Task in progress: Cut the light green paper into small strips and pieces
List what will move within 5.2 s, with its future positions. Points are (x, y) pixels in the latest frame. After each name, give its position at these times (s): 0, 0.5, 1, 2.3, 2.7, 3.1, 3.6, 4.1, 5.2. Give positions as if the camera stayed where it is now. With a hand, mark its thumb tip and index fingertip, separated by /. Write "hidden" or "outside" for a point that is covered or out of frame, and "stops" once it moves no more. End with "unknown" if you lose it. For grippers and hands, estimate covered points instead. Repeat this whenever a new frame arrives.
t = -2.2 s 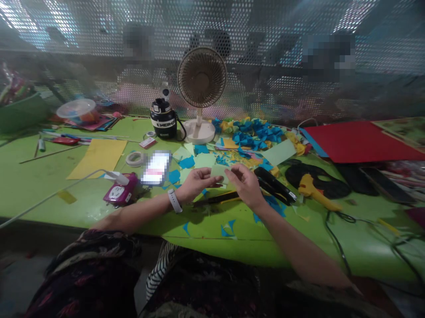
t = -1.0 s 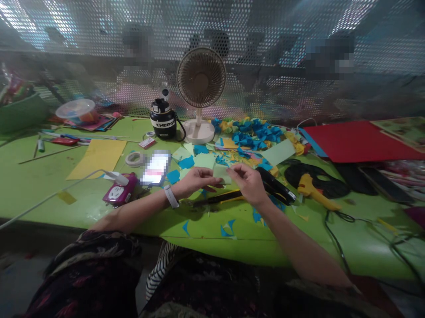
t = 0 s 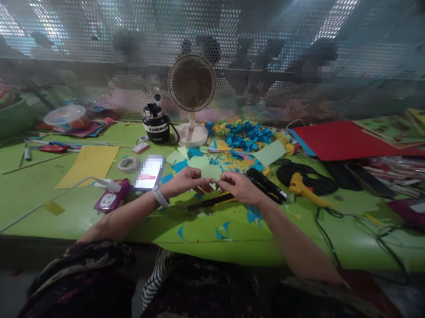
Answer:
black and yellow utility knife: (214, 201) (214, 201) (214, 201) (219, 187) (234, 170) (228, 167) (229, 169) (227, 174) (224, 181)
light green paper piece: (212, 174) (211, 175) (212, 173) (200, 159) (199, 159) (201, 161) (201, 161) (204, 166) (208, 171)
left hand: (214, 181)/(209, 187) (211, 184)/(207, 189) (212, 178)/(204, 180) (198, 155)/(190, 164) (198, 156)/(190, 165) (200, 158)/(192, 167) (200, 158)/(192, 167) (204, 163)/(195, 171) (209, 166)/(198, 176)
right hand: (214, 184)/(219, 187) (216, 183)/(221, 186) (216, 182)/(221, 185) (227, 192)/(223, 189) (230, 175)/(234, 173) (229, 172)/(231, 172) (230, 173)/(229, 171) (225, 177)/(226, 174) (220, 183)/(221, 178)

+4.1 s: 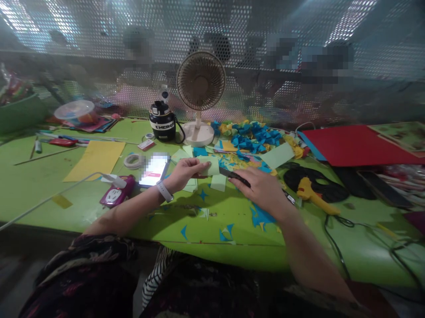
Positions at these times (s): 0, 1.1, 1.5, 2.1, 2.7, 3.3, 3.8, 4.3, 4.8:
black and yellow utility knife: (234, 176) (230, 183) (226, 186) (212, 207) (223, 207) stops
light green paper piece: (210, 166) (214, 172) (215, 175) (190, 181) (191, 187) stops
light green paper piece: (218, 182) (218, 182) (218, 182) (218, 182) (218, 175) (221, 178) (208, 184) (215, 179) (216, 179)
left hand: (210, 164)/(200, 171) (215, 167)/(203, 176) (217, 170)/(204, 177) (192, 178)/(182, 177) (208, 174)/(196, 179) (215, 174)/(209, 179) (215, 171)/(206, 177) (214, 167)/(220, 177) (224, 189)/(225, 183)
right hand: (231, 179)/(232, 175) (225, 184)/(226, 180) (223, 188)/(225, 186) (210, 206)/(219, 201) (221, 183)/(220, 183) (225, 184)/(222, 183) (227, 186)/(213, 176) (221, 177)/(226, 183) (222, 177)/(225, 181)

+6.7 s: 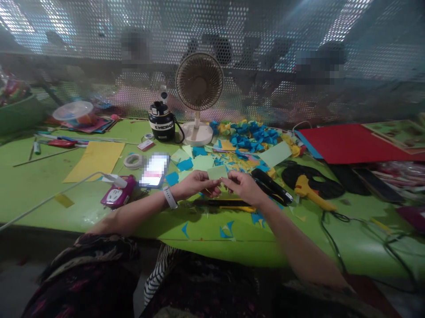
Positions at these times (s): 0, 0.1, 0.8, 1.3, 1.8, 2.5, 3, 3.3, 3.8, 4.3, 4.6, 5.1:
black and yellow utility knife: (226, 204) (226, 204) (226, 204) (226, 204) (215, 204) (239, 166) (239, 169) (239, 168) (235, 175) (235, 176) (233, 176) (229, 179)
light green paper piece: (217, 174) (217, 174) (221, 171) (219, 174) (208, 165) (203, 157) (205, 159) (205, 158) (207, 164) stops
left hand: (222, 182)/(218, 189) (222, 182)/(218, 188) (214, 174)/(212, 179) (218, 177)/(210, 180) (211, 163)/(201, 171) (203, 155)/(196, 163) (205, 157)/(196, 166) (205, 157)/(197, 167) (211, 162)/(202, 170) stops
right hand: (218, 179)/(227, 185) (219, 179)/(228, 185) (223, 174)/(231, 181) (221, 184)/(227, 186) (218, 206)/(220, 192) (243, 176)/(240, 167) (244, 177)/(239, 170) (244, 177)/(240, 169) (239, 180)/(233, 172) (239, 181)/(231, 173) (237, 181)/(229, 173) (233, 184)/(226, 177)

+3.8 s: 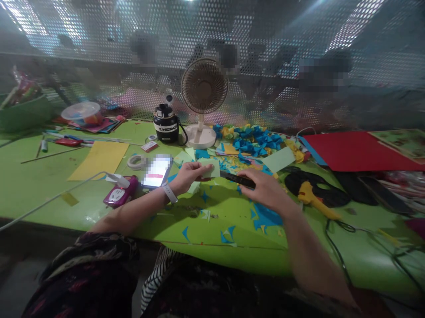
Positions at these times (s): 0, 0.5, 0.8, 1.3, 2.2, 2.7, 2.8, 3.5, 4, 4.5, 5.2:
black and yellow utility knife: (238, 179) (237, 180) (236, 181) (231, 183) (243, 169) (249, 146) (245, 147) (239, 160) stops
light green paper piece: (211, 168) (211, 169) (211, 169) (211, 169) (193, 184) (191, 183) (191, 183) stops
light green paper strip: (205, 166) (205, 166) (205, 166) (205, 166) (205, 166) (205, 166) (205, 166) (205, 166) (205, 166) (208, 163) (219, 180)
left hand: (214, 166)/(204, 173) (214, 166)/(203, 175) (213, 165)/(203, 174) (214, 167)/(204, 176) (200, 187)/(186, 182) (208, 181)/(199, 180) (213, 190)/(205, 190) (221, 212)/(216, 212) (226, 215)/(217, 213) (230, 207)/(224, 211) (225, 190)/(228, 180)
right hand: (242, 185)/(235, 176) (241, 185)/(234, 177) (240, 185)/(232, 177) (236, 189)/(228, 181) (243, 178)/(243, 169) (249, 157)/(251, 150) (246, 155)/(245, 148) (218, 168)/(216, 161) (212, 175)/(209, 175) (216, 168)/(213, 169) (229, 191)/(228, 193)

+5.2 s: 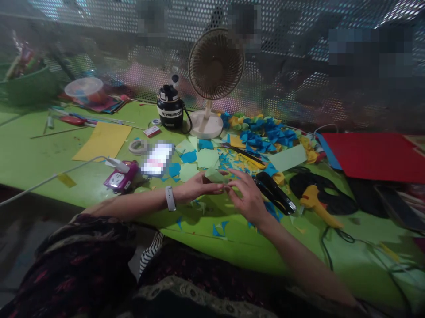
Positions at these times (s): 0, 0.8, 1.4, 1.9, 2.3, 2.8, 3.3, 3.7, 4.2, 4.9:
light green paper strip: (216, 177) (215, 149) (210, 160) (211, 180) (217, 185) stops
left hand: (223, 186)/(228, 175) (211, 176)/(208, 158) (212, 174)/(216, 173) (218, 187)/(214, 161) (217, 186)/(213, 162) (218, 182)/(216, 170) (218, 183)/(216, 174) (218, 184)/(217, 175) (219, 184)/(217, 175) (220, 189)/(218, 175)
right hand: (227, 187)/(226, 188) (226, 150)/(223, 152) (217, 158)/(217, 161) (220, 189)/(220, 189) (217, 189)/(220, 179) (226, 183)/(229, 183) (224, 185)/(227, 188) stops

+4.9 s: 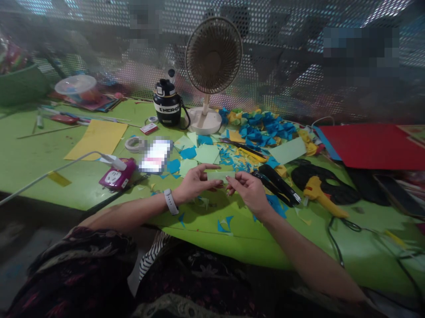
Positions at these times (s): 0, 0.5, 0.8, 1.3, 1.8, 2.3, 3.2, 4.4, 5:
light green paper strip: (221, 177) (221, 177) (221, 176) (222, 176) (224, 179) (220, 172) (233, 163) (220, 181) (226, 179)
left hand: (223, 182)/(219, 169) (223, 183)/(220, 170) (223, 183)/(220, 170) (222, 184)/(221, 169) (223, 188)/(223, 169) (219, 179)/(218, 163) (215, 164)/(215, 157) (223, 181)/(215, 181) (222, 183)/(224, 181)
right hand: (226, 179)/(230, 184) (225, 179)/(227, 184) (222, 181)/(231, 188) (225, 178)/(233, 186) (224, 187)/(225, 188) (237, 182)/(238, 183) (236, 170)/(240, 179) (227, 189)/(220, 189) (228, 180)/(230, 185)

